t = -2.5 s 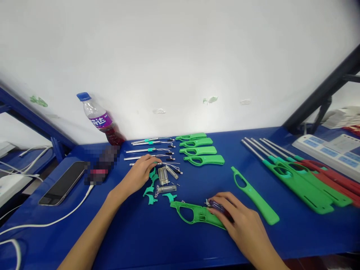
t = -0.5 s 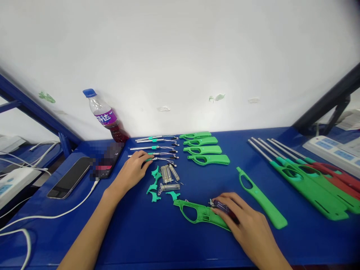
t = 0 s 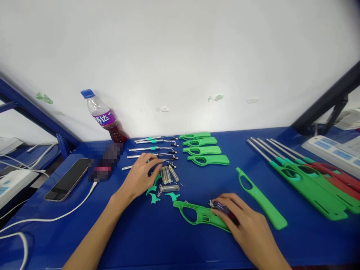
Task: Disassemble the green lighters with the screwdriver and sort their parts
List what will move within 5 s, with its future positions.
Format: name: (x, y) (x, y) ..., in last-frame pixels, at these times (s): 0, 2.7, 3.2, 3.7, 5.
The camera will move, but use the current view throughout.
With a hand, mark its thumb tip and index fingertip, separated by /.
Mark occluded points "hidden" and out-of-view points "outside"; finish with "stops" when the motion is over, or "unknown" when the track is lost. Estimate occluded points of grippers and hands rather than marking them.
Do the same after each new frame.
purple-handled screwdriver: (223, 208) hidden hidden (304, 206) (236, 183)
clear lighter fuel tank: (213, 203) (182, 202) stops
green lighter bottom shell half: (201, 214) hidden hidden (227, 203) (217, 180)
green lighter top shell half: (261, 198) hidden hidden (280, 194) (219, 182)

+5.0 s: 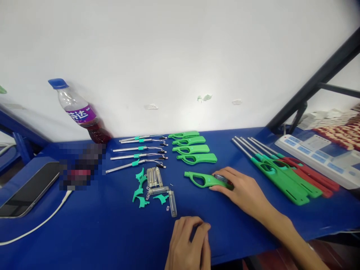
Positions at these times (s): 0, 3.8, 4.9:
purple-handled screwdriver: (224, 180) (265, 224) (240, 215)
green lighter top shell half: (208, 180) (203, 169) (203, 169)
green long-nozzle lighter: (272, 173) hidden (180, 233)
right hand: (212, 185)/(213, 177) (269, 202)/(271, 240) (245, 215)/(239, 207)

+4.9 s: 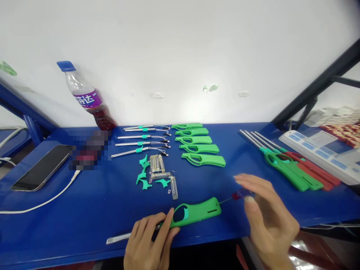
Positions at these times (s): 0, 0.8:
purple-handled screwdriver: (238, 195) (230, 196)
right hand: (244, 196)/(239, 187) (235, 193)/(232, 195)

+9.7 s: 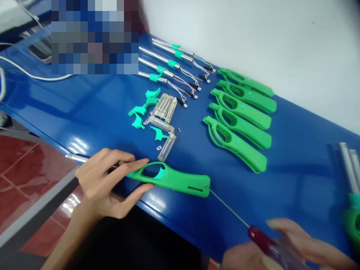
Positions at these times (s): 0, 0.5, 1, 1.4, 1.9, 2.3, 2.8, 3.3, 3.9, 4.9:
purple-handled screwdriver: hidden hidden (259, 239) (257, 248) hidden outside outside hidden hidden hidden
green long-nozzle lighter: (151, 173) (151, 172) (152, 173) (147, 176) (147, 171) (147, 175) (144, 176) stops
left hand: (150, 179)/(149, 163) (151, 178)/(149, 163) (152, 180)/(148, 166) (146, 180)/(146, 169) (144, 179)/(145, 166) (144, 181)/(144, 167) (143, 184)/(144, 168) (141, 186)/(143, 167) stops

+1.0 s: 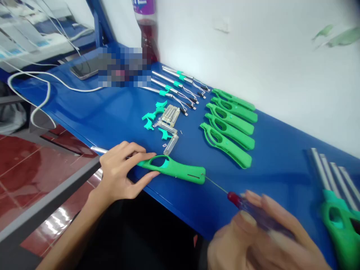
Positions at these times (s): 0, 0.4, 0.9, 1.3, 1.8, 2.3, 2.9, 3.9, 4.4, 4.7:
purple-handled screwdriver: (237, 200) (231, 195) (256, 209) (236, 200) (234, 200) (228, 203) (225, 201) (219, 207) (237, 202) (241, 202)
left hand: (158, 169)/(156, 157) (154, 169)/(155, 158) (153, 167)/(153, 157) (153, 169)/(153, 158) (151, 170)/(152, 159) stops
right hand: (224, 210)/(284, 241) (228, 196)/(248, 202) unknown

